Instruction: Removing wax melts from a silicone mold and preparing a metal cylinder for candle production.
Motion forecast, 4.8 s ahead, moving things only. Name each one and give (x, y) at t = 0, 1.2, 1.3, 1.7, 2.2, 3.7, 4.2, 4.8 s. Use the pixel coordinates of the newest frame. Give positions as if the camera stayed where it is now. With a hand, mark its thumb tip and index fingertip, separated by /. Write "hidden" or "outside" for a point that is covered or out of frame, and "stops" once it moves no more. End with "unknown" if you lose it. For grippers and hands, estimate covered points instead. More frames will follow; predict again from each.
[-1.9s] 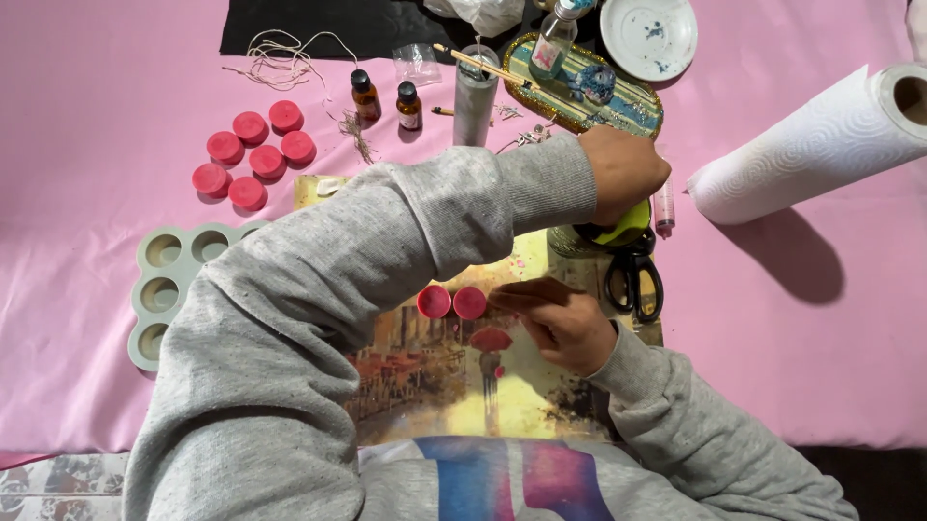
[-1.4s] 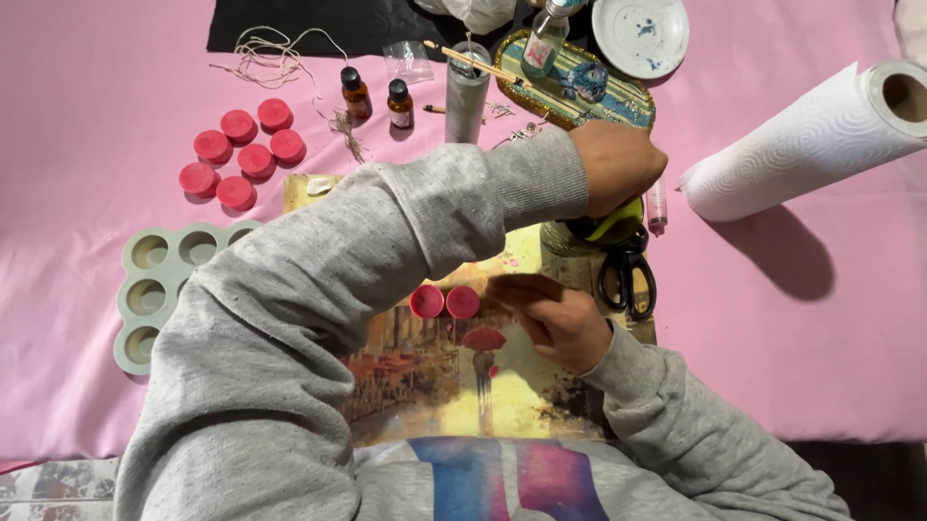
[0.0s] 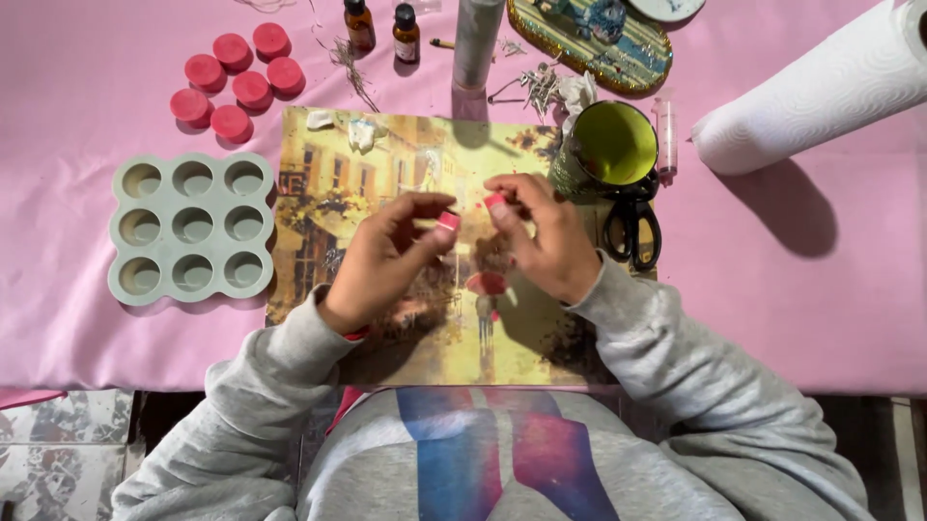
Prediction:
red wax melt: (449, 221) (475, 223) (469, 228) (476, 223) (440, 222) (447, 246) (428, 245) (405, 244)
red wax melt: (495, 201) (497, 256) (500, 253) (521, 237) (533, 233) (475, 230) (456, 227) (465, 230)
left hand: (452, 237)/(452, 196) (483, 234)/(471, 212) (459, 216)/(459, 204) (472, 264)/(453, 171) (460, 250)/(446, 190) (479, 256)/(481, 200) (452, 209)/(459, 217) (454, 256)/(448, 208)
right hand: (495, 204)/(484, 186) (487, 218)/(461, 220) (492, 213)/(470, 214) (470, 249)/(481, 192) (494, 226)/(496, 216) (489, 204)/(463, 185) (486, 228)/(468, 198) (451, 254)/(470, 172)

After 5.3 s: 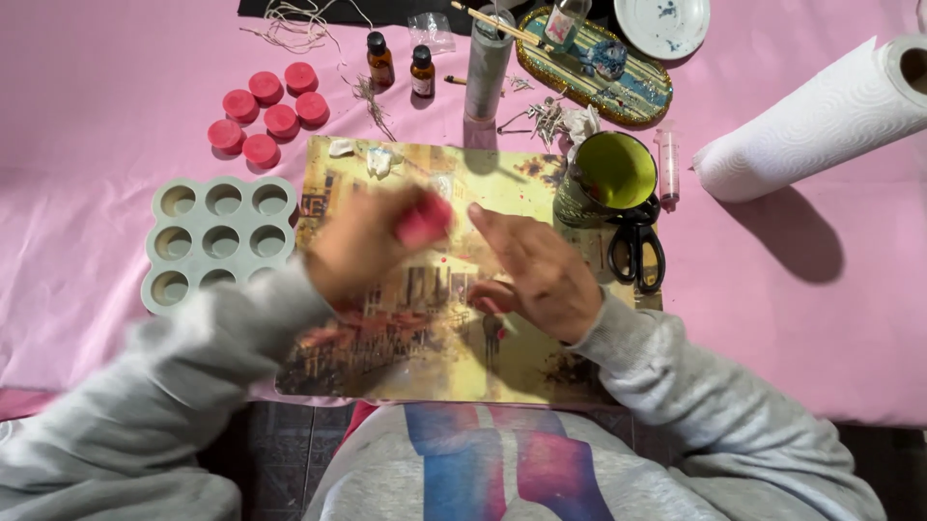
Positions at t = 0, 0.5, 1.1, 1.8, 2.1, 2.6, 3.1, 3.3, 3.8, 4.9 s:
red wax melt: (413, 232) hidden hidden (211, 42) (228, 56) (319, 98) stops
red wax melt: (433, 216) (252, 29) (296, 53) stops
left hand: (435, 234)/(432, 207) (267, 55)/(241, 41) (236, 35)/(219, 40) (220, 62)/(207, 17) (235, 64)/(218, 31) (438, 280)/(410, 224) (504, 253)/(473, 194) (529, 274)/(526, 209) (515, 238)/(529, 224) (511, 222)/(512, 190)
right hand: (457, 290)/(467, 201) (501, 285)/(504, 236) (515, 275)/(515, 229) (518, 262)/(516, 225) (523, 263)/(525, 202) (495, 254)/(514, 189) (512, 275)/(492, 216) (571, 262)/(548, 206) (555, 186)/(501, 171) (576, 198)/(517, 185)

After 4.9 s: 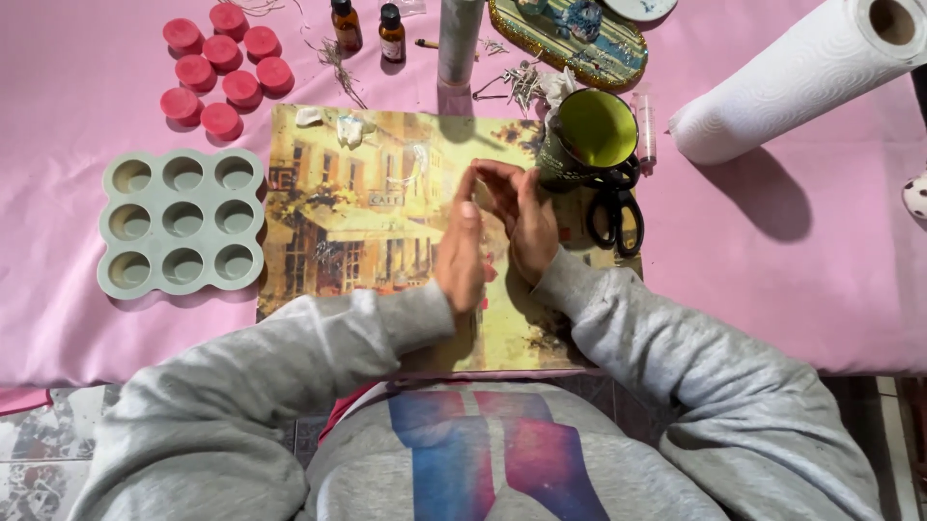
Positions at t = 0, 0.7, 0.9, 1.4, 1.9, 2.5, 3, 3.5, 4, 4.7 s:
red wax crumbs: hidden (477, 247) (479, 260) (484, 290) (494, 333) (504, 364) (502, 356) hidden hidden hidden
left hand: (466, 195)/(470, 161) (340, 332)/(322, 369) (358, 367)/(337, 394) (478, 352)/(501, 347) (501, 335)/(543, 356) (500, 344)/(541, 356) (457, 364)/(489, 377) (504, 342)/(540, 356) (508, 352)/(541, 364) (488, 346)/(513, 360)
right hand: (537, 168)/(477, 156) (518, 181)/(469, 221) (492, 201)/(454, 263) (490, 204)/(459, 267) (506, 255)/(469, 320) (506, 304)/(469, 368) (512, 306)/(469, 332) (516, 349)/(480, 382) (512, 314)/(476, 325) (517, 395)/(473, 320)

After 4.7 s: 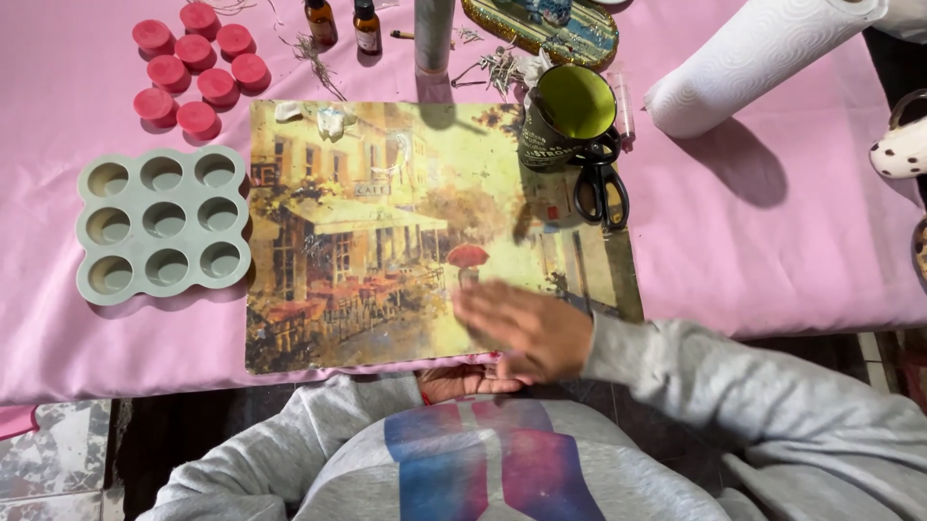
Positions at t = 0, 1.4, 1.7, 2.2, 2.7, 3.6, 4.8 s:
left hand: (473, 334)/(498, 347) outside (604, 21)/(606, 45) outside/(582, 63) outside/(613, 13) outside/(619, 7) outside/(600, 13)
right hand: (501, 380)/(453, 309) (677, 93)/(624, 106) (728, 57)/(667, 68) (683, 62)/(606, 68) (545, 116)/(552, 56) (556, 79)/(545, 49) (583, 54)/(570, 31)

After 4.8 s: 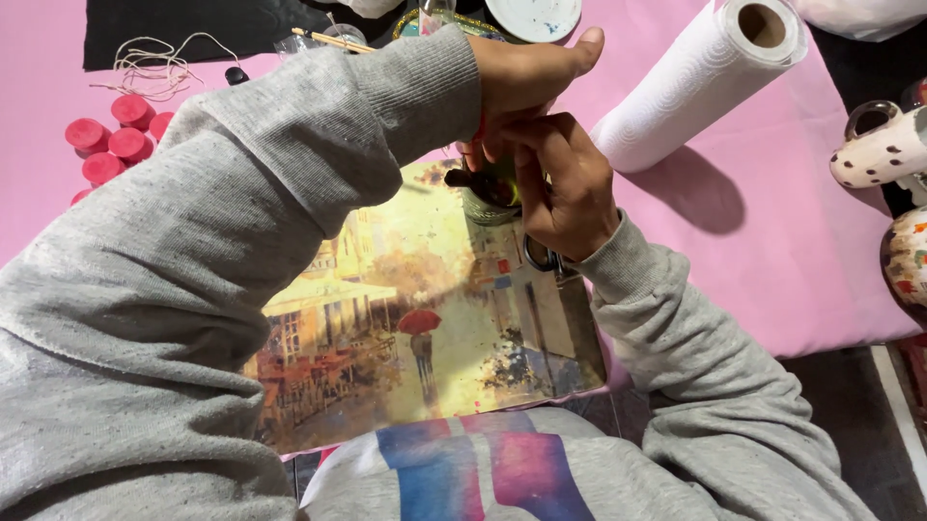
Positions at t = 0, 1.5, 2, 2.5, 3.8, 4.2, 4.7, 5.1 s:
left hand: (589, 30)/(535, 100) (578, 5)/(519, 104) (578, 22)/(511, 124) (578, 10)/(528, 123) (316, 198)/(304, 189) (299, 222)/(286, 211) (228, 222)/(219, 218) (345, 272)/(397, 255)
right hand: (520, 147)/(505, 132) (529, 146)/(509, 131) (518, 147)/(512, 135) (497, 167)/(493, 160) (505, 223)/(499, 208) (491, 269)/(486, 257) (502, 287)/(496, 278) (411, 355)/(368, 296)

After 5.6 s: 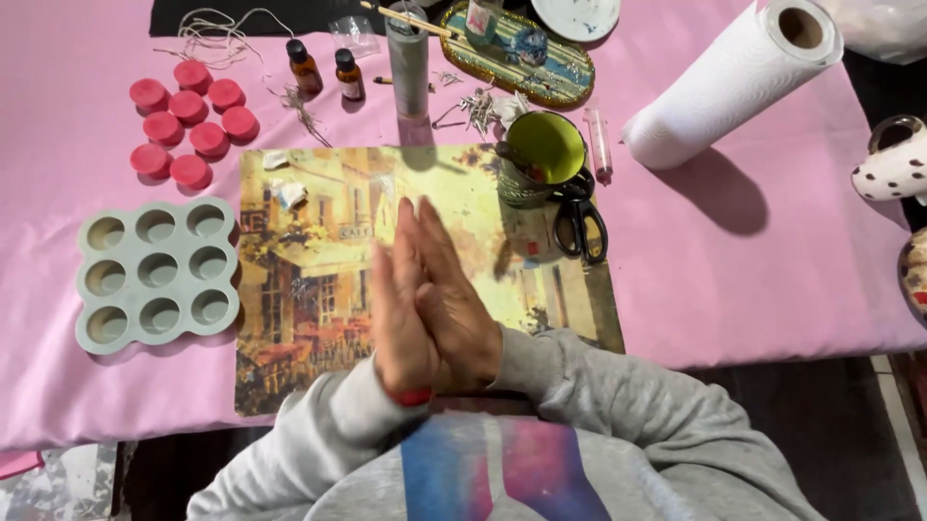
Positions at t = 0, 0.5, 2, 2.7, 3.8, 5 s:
black mug with green interior: (542, 158) (542, 158) (768, 201) stops
metal cylinder candle mold: (408, 64) (408, 64) (408, 64) (414, 44) (420, 233) (416, 242)
wooden wick-holder sticks: (411, 20) (411, 20) (411, 20) (411, 20) (465, 202) (474, 241)
left hand: (397, 229)/(428, 179) (363, 253)/(320, 181) (429, 312)/(419, 271) (448, 262)/(444, 237) (421, 264)/(409, 224) (391, 270)/(391, 214)
right hand: (414, 291)/(398, 214) (565, 240)/(605, 197) (765, 240)/(854, 151) (375, 81)/(417, 52) (478, 224)/(480, 208) (478, 240)/(476, 233)

